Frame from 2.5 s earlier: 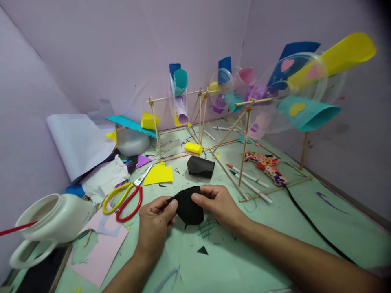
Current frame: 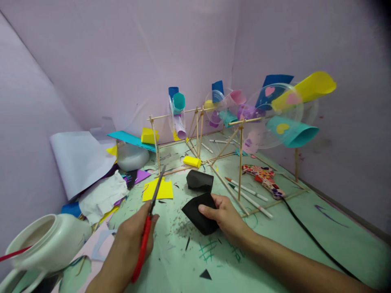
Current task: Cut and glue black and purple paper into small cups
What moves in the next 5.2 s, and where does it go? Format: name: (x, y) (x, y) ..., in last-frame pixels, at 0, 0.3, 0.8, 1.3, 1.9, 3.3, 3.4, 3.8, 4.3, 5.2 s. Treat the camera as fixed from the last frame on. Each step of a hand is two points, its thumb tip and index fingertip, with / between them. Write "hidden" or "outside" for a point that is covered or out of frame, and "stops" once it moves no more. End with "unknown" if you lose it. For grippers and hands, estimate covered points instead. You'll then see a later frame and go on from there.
black paper cup: (200, 213) (203, 211) (203, 214) (204, 215) (201, 213) (202, 219) (202, 219) (198, 211) (191, 210) (187, 228)
scissors with red and yellow handles: (148, 221) (163, 227) (164, 229) (163, 229) (164, 228) (166, 231) (166, 231) (135, 212) (130, 211) (130, 211)
left hand: (156, 217)/(156, 205) (161, 229)/(170, 209) (160, 229)/(170, 210) (159, 231)/(169, 211) (165, 228)/(174, 210) (161, 233)/(173, 215) (162, 234)/(174, 215) (137, 211)/(135, 207) (184, 230)/(172, 198) (185, 222)/(185, 221)
right hand: (197, 208)/(199, 208) (199, 207)/(202, 208) (198, 210)/(201, 211) (199, 210)/(201, 211) (199, 208)/(202, 209) (197, 215)/(199, 217) (196, 215)/(200, 217) (198, 207)/(196, 203) (196, 207)/(190, 197) (189, 221)/(187, 213)

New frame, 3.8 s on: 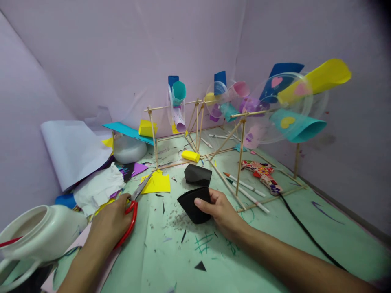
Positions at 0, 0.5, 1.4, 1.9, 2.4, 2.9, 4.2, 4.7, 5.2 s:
black paper cup: (195, 204) (188, 203) (183, 221) (185, 215) (188, 202) (173, 211) (186, 225) stops
left hand: (133, 203)/(132, 199) (181, 223)/(169, 191) (182, 215)/(181, 214) (184, 216)/(183, 215) (173, 212)/(170, 186) (184, 217)/(174, 199) (190, 226)/(184, 215) (183, 216)/(181, 226) (180, 211)/(177, 215)
right hand: (195, 201)/(193, 197) (194, 201)/(188, 190) (186, 214)/(184, 206) (188, 213)/(187, 197) (192, 198)/(188, 199) (187, 205)/(184, 204) (184, 218)/(184, 207) (185, 224)/(183, 212) (184, 223)/(180, 206)

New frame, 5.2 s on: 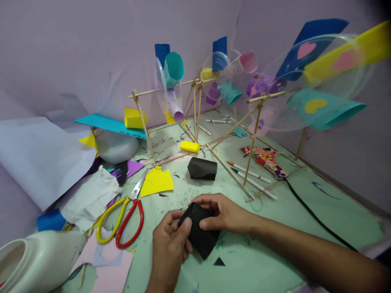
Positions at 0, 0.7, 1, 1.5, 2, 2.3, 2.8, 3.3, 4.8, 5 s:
black paper cup: (200, 230) (209, 219) (208, 204) (208, 197) (206, 232) (200, 232) (203, 233) (205, 232) (203, 223) (204, 219)
left hand: (193, 217)/(188, 218) (195, 216)/(197, 215) (184, 216)/(182, 210) (187, 218)/(186, 215) (199, 248)/(211, 225) (204, 238)/(198, 219) (197, 234)/(201, 233) (198, 231)/(199, 230) (174, 225)/(173, 220) (128, 230)/(129, 214)
right hand: (200, 230)/(191, 208) (206, 253)/(199, 196) (214, 201)/(200, 193) (208, 190)/(205, 190) (206, 195)/(192, 228) (210, 248)/(193, 204) (203, 230)/(202, 221) (203, 230)/(206, 226) (201, 222)/(197, 220) (202, 219)/(198, 216)

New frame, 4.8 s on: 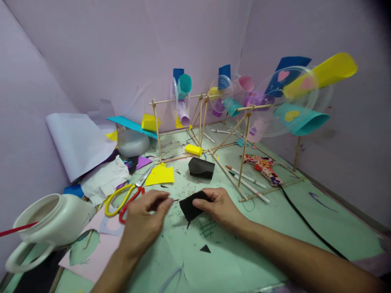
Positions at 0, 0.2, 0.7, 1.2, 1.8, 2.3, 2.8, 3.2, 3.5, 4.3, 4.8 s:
black paper cup: (194, 206) (195, 203) (198, 198) (204, 191) (208, 187) (207, 188) (206, 189) (206, 190) (205, 192) (206, 195) (206, 195)
scissors with red and yellow handles: (131, 194) (133, 192) (129, 188) (143, 196) (167, 209) stops
flat yellow paper scrap: (159, 175) (159, 175) (157, 179) (160, 183) stops
left hand: (168, 200)/(168, 200) (131, 206)/(134, 196) (126, 195)/(116, 184) unknown
right hand: (192, 204)/(189, 204) (193, 201)/(191, 201) (196, 195)/(194, 195) (202, 189)/(200, 188) (205, 187)/(202, 186) (203, 189)/(198, 188) (203, 189)/(199, 189) (203, 191)/(199, 191) (202, 192)/(200, 193) stops

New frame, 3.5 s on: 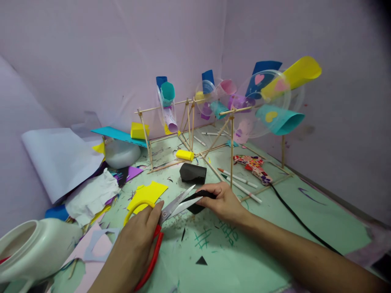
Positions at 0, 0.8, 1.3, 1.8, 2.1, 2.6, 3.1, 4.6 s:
black paper cup: (197, 200) (197, 203) (197, 204) (193, 202) (192, 204) (185, 203) (186, 216) (184, 224)
scissors with red and yellow handles: (159, 223) (158, 225) (158, 226) (124, 209) (124, 208) (118, 213) stops
left hand: (153, 227)/(164, 206) (154, 228)/(165, 211) (154, 229)/(168, 211) (126, 207)/(122, 204) (131, 203)/(123, 202) (173, 219)/(160, 192) (190, 237)/(179, 195) (183, 236)/(177, 196)
right hand: (193, 201)/(192, 202) (194, 204)/(193, 202) (193, 203)/(194, 203) (191, 203)/(189, 197) (191, 202)/(190, 200) (190, 201)/(183, 186) (183, 221)/(179, 189) (190, 244)/(180, 207)

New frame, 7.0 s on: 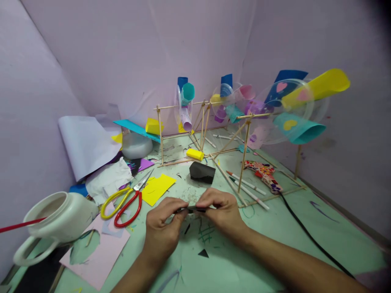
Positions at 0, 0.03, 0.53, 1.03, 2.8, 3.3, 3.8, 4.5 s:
black paper cup: (195, 210) (196, 209) (195, 210) (202, 222) (199, 203) (205, 194) (208, 190) (205, 198)
scissors with red and yellow handles: (129, 198) (129, 198) (129, 198) (129, 198) (130, 187) (160, 208) (165, 209) (171, 212)
left hand: (185, 209)/(191, 208) (184, 209)/(192, 207) (181, 212)/(193, 208) (185, 210)/(191, 215) (127, 193)/(118, 180) (161, 209)/(167, 192) unknown
right hand: (196, 210)/(198, 210) (198, 209)/(198, 210) (202, 211)/(197, 217) (198, 204)/(195, 208) (197, 204)/(192, 200) (203, 195)/(201, 193) (205, 193)/(202, 192) (201, 201)/(198, 201)

